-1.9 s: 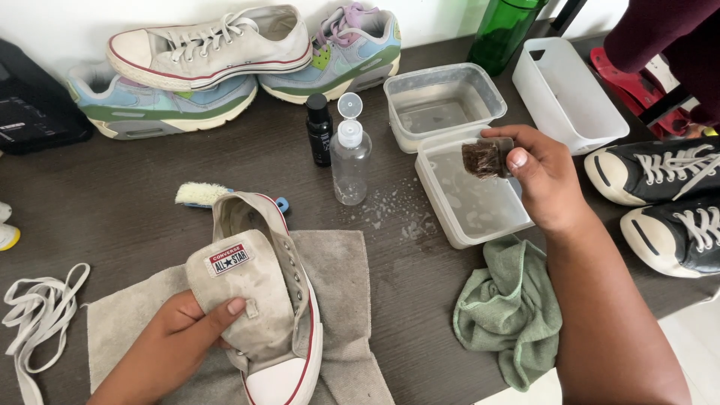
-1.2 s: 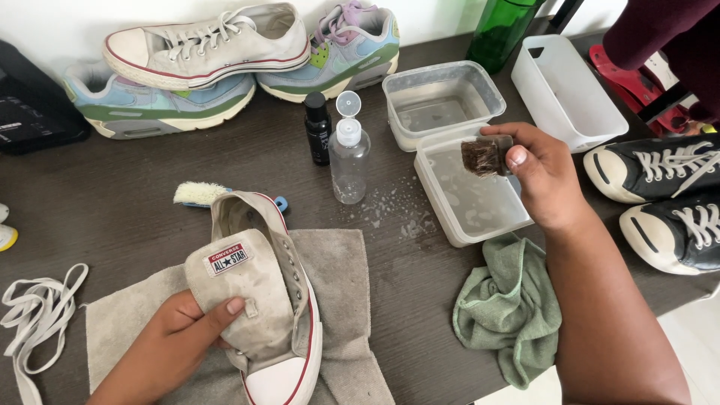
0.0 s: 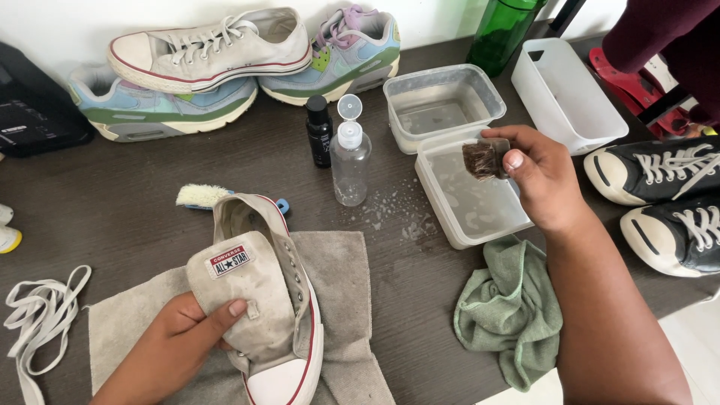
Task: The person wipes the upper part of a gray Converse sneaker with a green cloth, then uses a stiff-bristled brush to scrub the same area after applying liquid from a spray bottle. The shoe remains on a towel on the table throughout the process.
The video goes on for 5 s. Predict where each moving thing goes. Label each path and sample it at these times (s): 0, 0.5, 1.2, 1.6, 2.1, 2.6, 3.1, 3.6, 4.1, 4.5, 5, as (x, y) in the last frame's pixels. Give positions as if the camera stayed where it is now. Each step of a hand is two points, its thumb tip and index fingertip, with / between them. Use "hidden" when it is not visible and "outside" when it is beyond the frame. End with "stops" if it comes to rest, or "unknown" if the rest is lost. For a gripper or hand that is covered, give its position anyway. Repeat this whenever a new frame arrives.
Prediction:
unlaced gray Converse sneaker: (267, 300) (266, 300) (267, 306) (269, 303) (263, 307) (262, 310) (225, 349) (220, 357) (249, 326) stops
brown wooden bristle brush: (486, 159) (485, 159) (508, 154) (523, 145) (276, 336) (386, 231) (491, 185) (495, 189) (498, 203) (509, 196) (501, 199)
left hand: (241, 304)/(259, 328) (240, 306)/(264, 316) (243, 300)/(265, 308) (249, 282)/(269, 258) (232, 247)/(253, 251) (227, 258)/(238, 247) (242, 346)/(255, 354) (228, 365)/(236, 359) (249, 284)/(222, 325) (227, 277)/(199, 316) (242, 296)/(247, 288)
right hand: (510, 153)/(484, 136) (508, 155)/(485, 136) (543, 169)/(500, 127) (536, 164)/(540, 101) outside/(257, 296) (368, 293)/(413, 177) (498, 217)/(527, 154) (503, 224)/(528, 157) (497, 250)/(541, 175) (514, 240)/(552, 168) (508, 242)/(543, 169)

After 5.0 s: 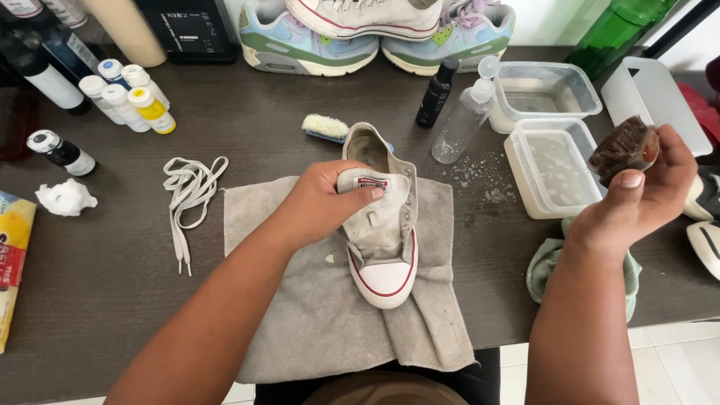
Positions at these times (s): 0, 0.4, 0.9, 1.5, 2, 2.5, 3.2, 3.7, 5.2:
brown wooden bristle brush: (624, 151) (622, 151) (621, 147) (618, 147) (626, 147) (631, 150) (630, 150) (645, 143) (505, 196)
left hand: (380, 193)/(382, 189) (377, 183)/(353, 198) (369, 179)/(357, 192) (376, 194)/(362, 205) (368, 193)/(390, 171) (382, 202)/(381, 198) (371, 169)/(385, 174) (374, 181)/(379, 166) (478, 132)/(468, 101)
right hand: (632, 178)/(664, 135) (630, 178)/(664, 135) (628, 161)/(661, 134) (626, 162)/(654, 133) (646, 153)/(655, 135) (670, 149)/(641, 139) (649, 176)/(662, 134) (637, 149)/(691, 133) (589, 203)/(478, 182)

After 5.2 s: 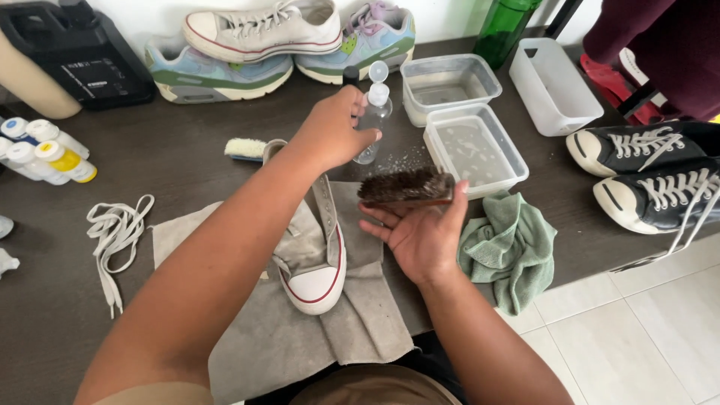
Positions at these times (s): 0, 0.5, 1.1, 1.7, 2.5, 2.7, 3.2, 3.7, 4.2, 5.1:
brown wooden bristle brush: (407, 189) (371, 189) (394, 167) (385, 188) (388, 187) stops
clear flip-cap bottle: (371, 126) (346, 89) (355, 95) (344, 77) (383, 80) (396, 81) (418, 85) (418, 86) (399, 87) (357, 95)
left hand: (376, 134)/(365, 107) (350, 114)/(347, 64) (346, 117)/(357, 73) (371, 85)/(374, 94) (413, 107)/(411, 110) (426, 110)/(424, 108) (433, 119)/(438, 118) (433, 125)/(437, 120) (415, 123)/(422, 115) (381, 108)/(379, 116)
right hand: (471, 184)/(387, 180) (417, 175)/(357, 176) (435, 154)/(381, 156) (438, 179)/(362, 173) (443, 180)/(364, 172) (442, 180)/(363, 173) (442, 180)/(362, 175) (443, 180)/(364, 174) (445, 180)/(364, 173) (447, 182)/(369, 170)

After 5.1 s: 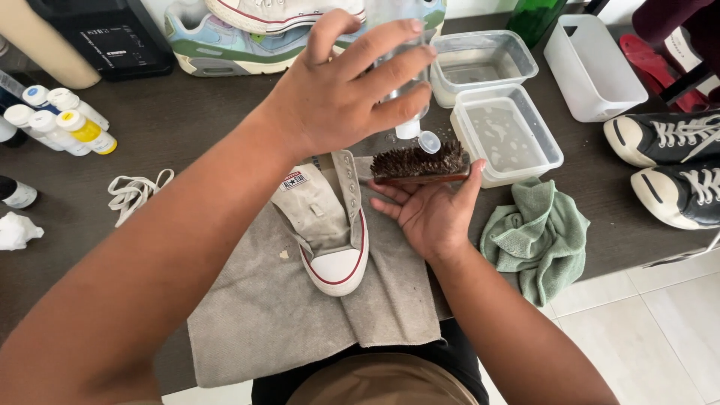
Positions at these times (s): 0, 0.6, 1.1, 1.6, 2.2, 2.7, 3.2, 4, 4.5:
brown wooden bristle brush: (421, 164) (432, 164) (431, 163) (430, 163) (427, 165) (430, 164) (418, 165) (435, 164) (406, 174)
clear flip-cap bottle: (399, 62) (382, 81) (383, 87) (379, 104) (374, 106) stops
left hand: (423, 78)/(421, 87) (383, 107)/(381, 67) (392, 99)/(372, 73) (389, 113)/(375, 86) (379, 121)/(362, 79) (287, 183)/(254, 178) (273, 181)/(264, 165) (313, 195)/(322, 175) (312, 163)/(330, 170)
right hand: (482, 164)/(396, 150) (496, 170)/(404, 151) (495, 168)/(404, 153) (494, 167)/(405, 152) (489, 167)/(400, 153) (494, 173)/(410, 155) (482, 169)/(401, 157) (497, 177)/(417, 153) (454, 218)/(410, 134)

